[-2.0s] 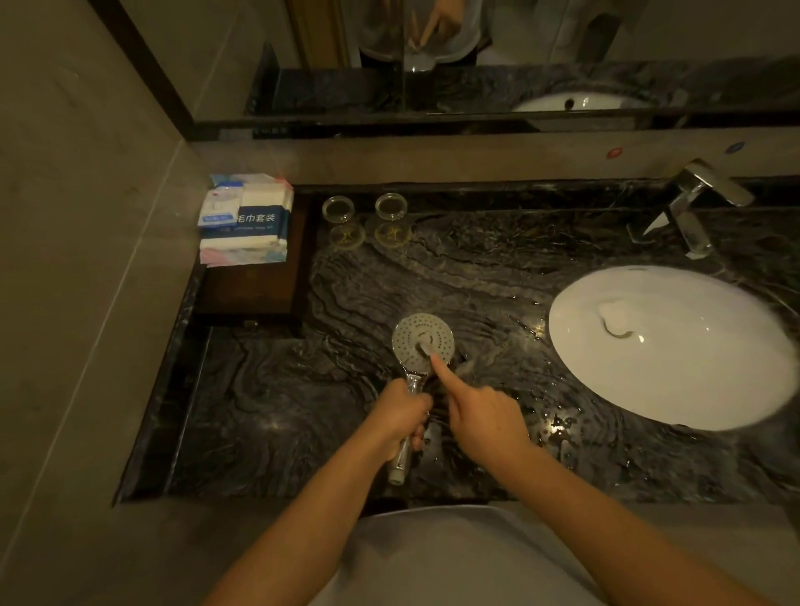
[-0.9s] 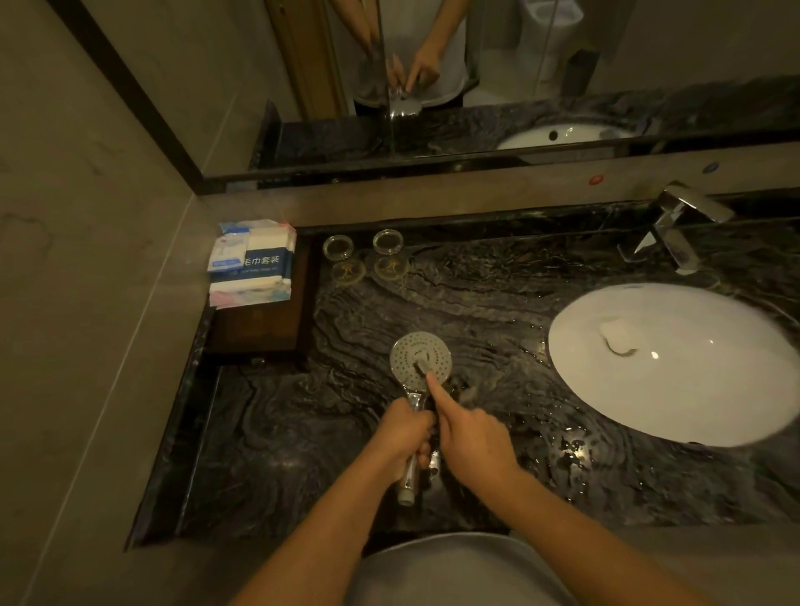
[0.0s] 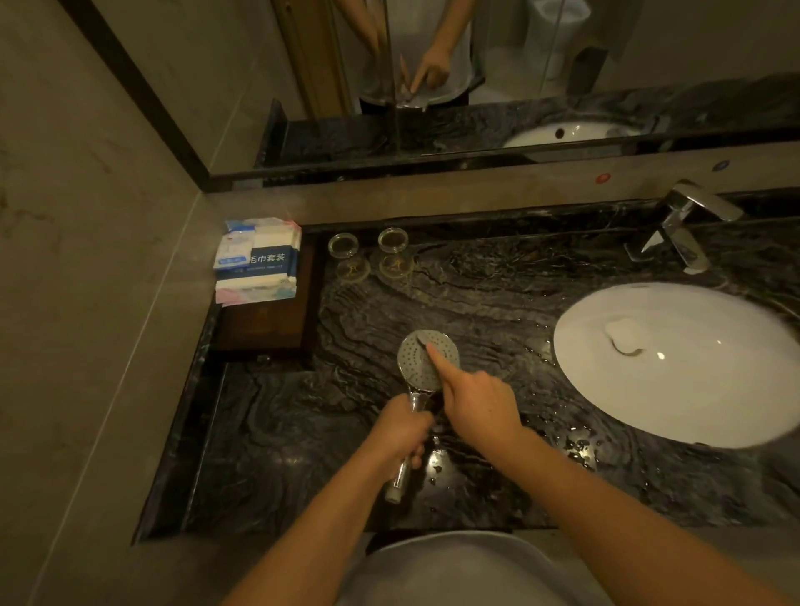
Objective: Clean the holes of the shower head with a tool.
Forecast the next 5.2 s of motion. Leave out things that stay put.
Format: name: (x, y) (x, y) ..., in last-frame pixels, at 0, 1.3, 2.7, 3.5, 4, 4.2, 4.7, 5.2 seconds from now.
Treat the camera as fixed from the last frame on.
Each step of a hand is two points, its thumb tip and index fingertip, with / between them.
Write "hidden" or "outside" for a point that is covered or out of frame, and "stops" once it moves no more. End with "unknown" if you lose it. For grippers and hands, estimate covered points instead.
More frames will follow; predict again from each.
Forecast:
chrome handheld shower head: (421, 391) (410, 379) (418, 378) (433, 382) (426, 384) (427, 383) (427, 382) (424, 388)
thin gray toothbrush: (441, 365) (436, 388) (446, 354) (456, 345) (468, 362) (466, 353) (457, 362) (450, 386)
left hand: (426, 421)/(432, 417) (432, 407)/(428, 403) (441, 409)/(444, 402) (451, 413)/(455, 409) (440, 416)/(441, 408) (440, 417)/(444, 408) (438, 412)/(449, 406) (441, 412)/(451, 413)
right hand: (445, 377)/(433, 333) (443, 405)/(425, 354) (445, 369)/(438, 326) (453, 357)/(447, 316) (464, 377)/(462, 333) (460, 365)/(457, 321) (455, 377)/(452, 331) (450, 403)/(443, 353)

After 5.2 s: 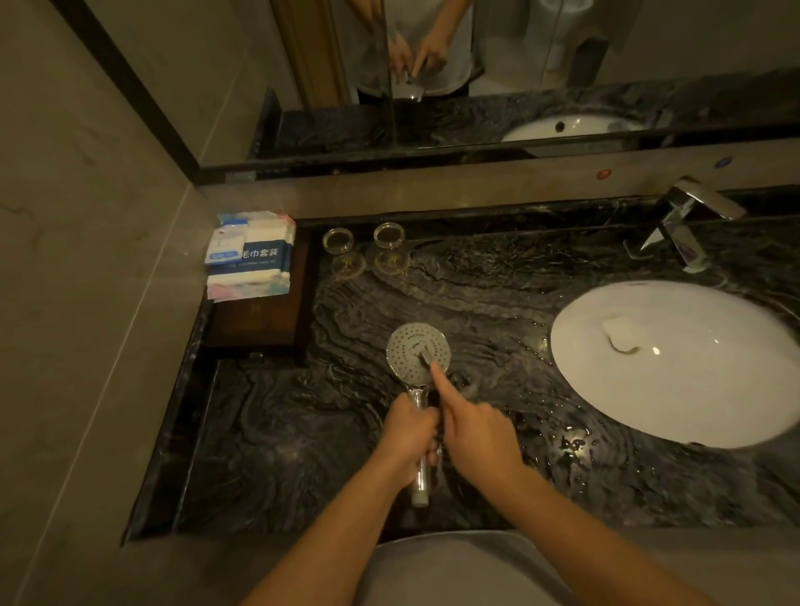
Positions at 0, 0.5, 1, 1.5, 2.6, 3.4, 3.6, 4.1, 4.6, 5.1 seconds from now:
chrome handheld shower head: (419, 387) (430, 386) (415, 384) (412, 392) (405, 373) (424, 375) (418, 375) (416, 384) (404, 380) (397, 372)
thin gray toothbrush: (445, 386) (446, 349) (437, 393) (441, 387) (440, 385) (439, 330) (426, 370) (440, 355) (449, 362) (488, 367)
left hand: (436, 412)/(446, 413) (446, 411)/(450, 414) (435, 413)/(443, 411) (429, 423)/(441, 417) (428, 401)/(434, 396) (431, 404)/(437, 392) (430, 403)/(440, 398) (424, 416)/(430, 405) (427, 412)/(424, 404) (417, 406)/(412, 399)
right hand: (445, 403)/(438, 352) (443, 360)/(436, 315) (442, 409)/(432, 360) (441, 402)/(434, 356) (438, 401)/(432, 356) (441, 341)/(425, 293) (430, 385)/(404, 341) (442, 363)/(417, 319) (451, 379)/(434, 329) (486, 371)/(488, 358)

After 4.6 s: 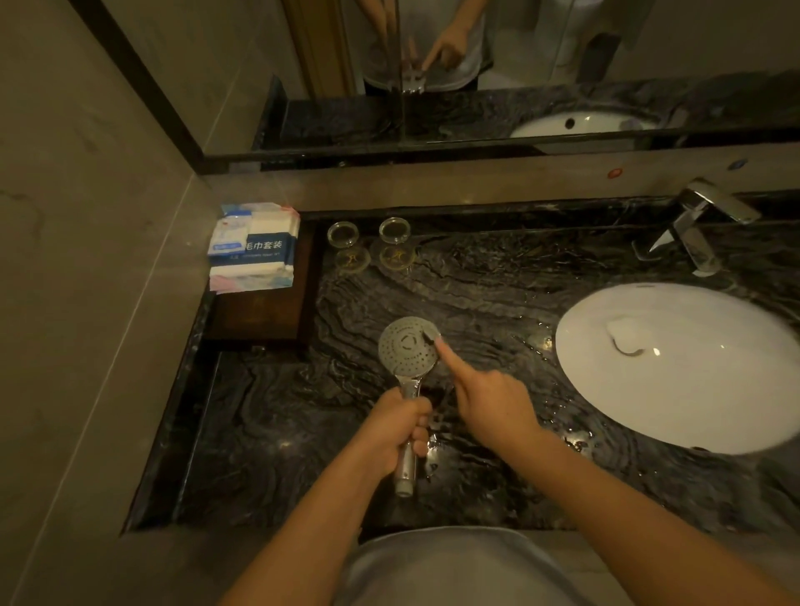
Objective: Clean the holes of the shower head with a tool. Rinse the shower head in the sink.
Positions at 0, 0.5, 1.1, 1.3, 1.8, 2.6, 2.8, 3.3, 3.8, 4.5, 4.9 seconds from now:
chrome handheld shower head: (409, 379) (401, 371) (387, 390) (383, 397) (383, 400) (635, 502) (715, 536) (726, 431) (707, 361) (716, 331) (708, 319)
thin gray toothbrush: (455, 362) (493, 368) (440, 387) (437, 388) stops
chrome faucet lever: (725, 201) (725, 201) (725, 201) (725, 201) (725, 201) (725, 201) (725, 201) (725, 201) (725, 201) (706, 210) (702, 202)
left hand: (431, 411)/(429, 403) (422, 406)/(416, 398) (406, 422)/(403, 412) (400, 424)/(397, 420) (398, 427)/(395, 422) (649, 547)/(647, 538) (734, 586)/(725, 573) (750, 465)/(751, 460) (732, 384)/(726, 378) (738, 346)/(737, 345) (735, 333)/(727, 333)
right hand: (456, 379)/(441, 329) (491, 371)/(493, 358) (440, 385)/(444, 386) (436, 382)/(442, 384) (431, 377)/(448, 374) (721, 536)/(745, 493) (799, 565)/outside outside (785, 322)/(781, 287) (701, 222)/(688, 188) (709, 213)/(681, 180)

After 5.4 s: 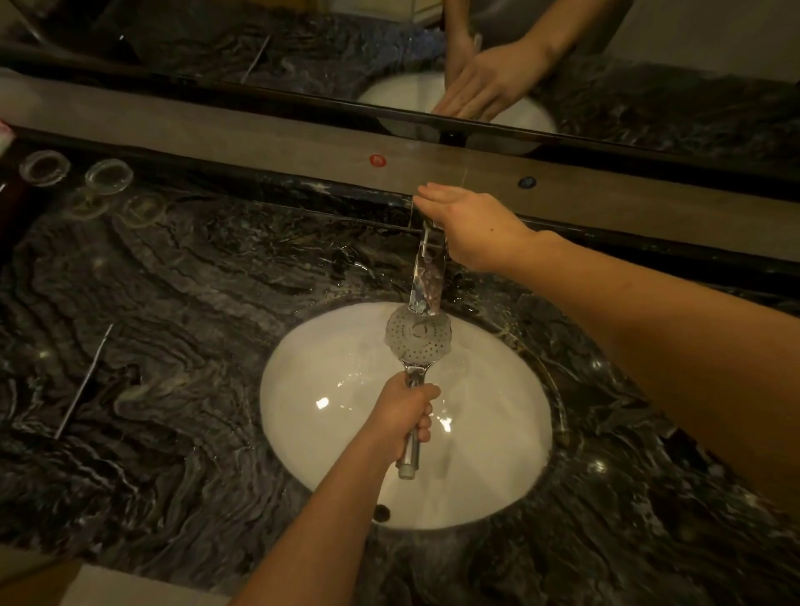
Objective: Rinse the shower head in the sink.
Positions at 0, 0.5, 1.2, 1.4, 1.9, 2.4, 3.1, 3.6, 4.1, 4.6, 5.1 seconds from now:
chrome handheld shower head: (416, 367) (422, 349) (422, 358) (414, 350) (389, 317) (336, 336) (422, 358) (419, 340) (375, 302) (348, 317) (407, 355)
left hand: (436, 393)/(429, 389) (440, 348)/(441, 370) (437, 356)/(440, 380) (428, 350)/(440, 358) (409, 311)/(417, 312) (351, 329)/(362, 325) (434, 362)/(438, 368) (423, 321)/(435, 337) (371, 294)/(384, 295) (370, 324)/(357, 329) (416, 367)/(400, 365)

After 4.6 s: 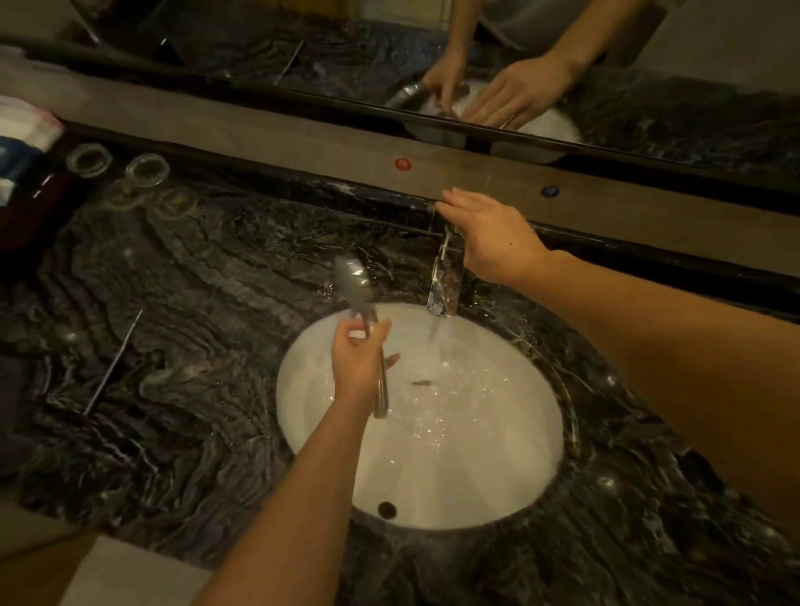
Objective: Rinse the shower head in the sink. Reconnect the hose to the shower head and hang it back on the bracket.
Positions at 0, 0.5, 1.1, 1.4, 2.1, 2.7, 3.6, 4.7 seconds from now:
chrome handheld shower head: (366, 315) (421, 356) (435, 357) (430, 357) (409, 378) (342, 482) outside hidden
chrome faucet lever: (456, 222) (459, 223) (457, 224) (456, 228) (461, 240) (473, 248) hidden hidden
left hand: (387, 322)/(374, 327) (430, 368)/(414, 366) (451, 360)/(447, 372) (447, 362)/(438, 369) (423, 388)/(419, 386) (374, 499)/(363, 502) outside unknown
right hand: (468, 242)/(439, 196) (468, 243)/(440, 195) (468, 244)/(441, 195) (472, 246)/(444, 199) (462, 248)/(443, 203) (413, 505)/(421, 455) outside unknown

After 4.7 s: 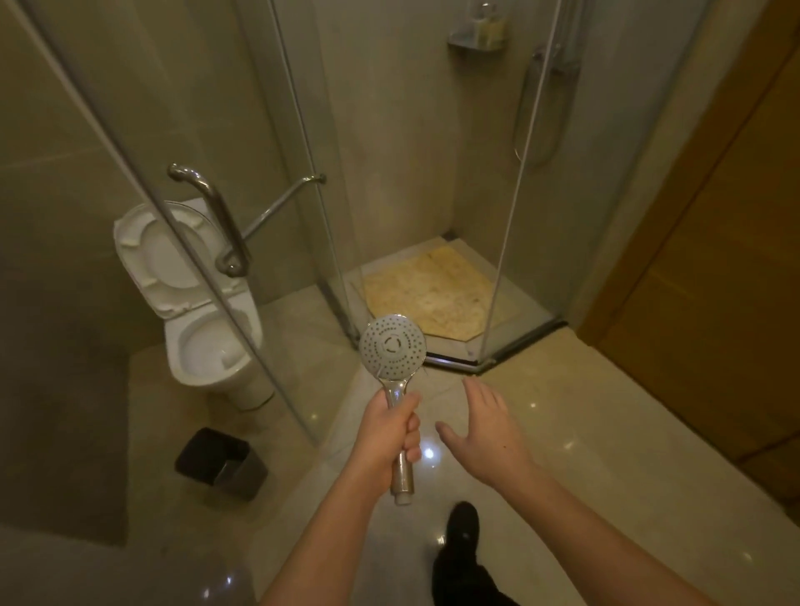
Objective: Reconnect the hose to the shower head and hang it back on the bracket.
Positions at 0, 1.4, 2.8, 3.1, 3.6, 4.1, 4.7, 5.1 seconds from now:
chrome handheld shower head: (395, 386) (414, 135) outside outside outside outside outside outside
flexible metal shower hose: (550, 155) (550, 155) (550, 155) (624, 47) (632, 48) (635, 30) (605, 95) (493, 194)
left hand: (419, 398)/(410, 404) (423, 142)/(420, 141) outside outside outside outside outside outside
right hand: (437, 418)/(468, 371) (430, 157)/(442, 147) outside outside outside outside outside (503, 13)/(504, 21)

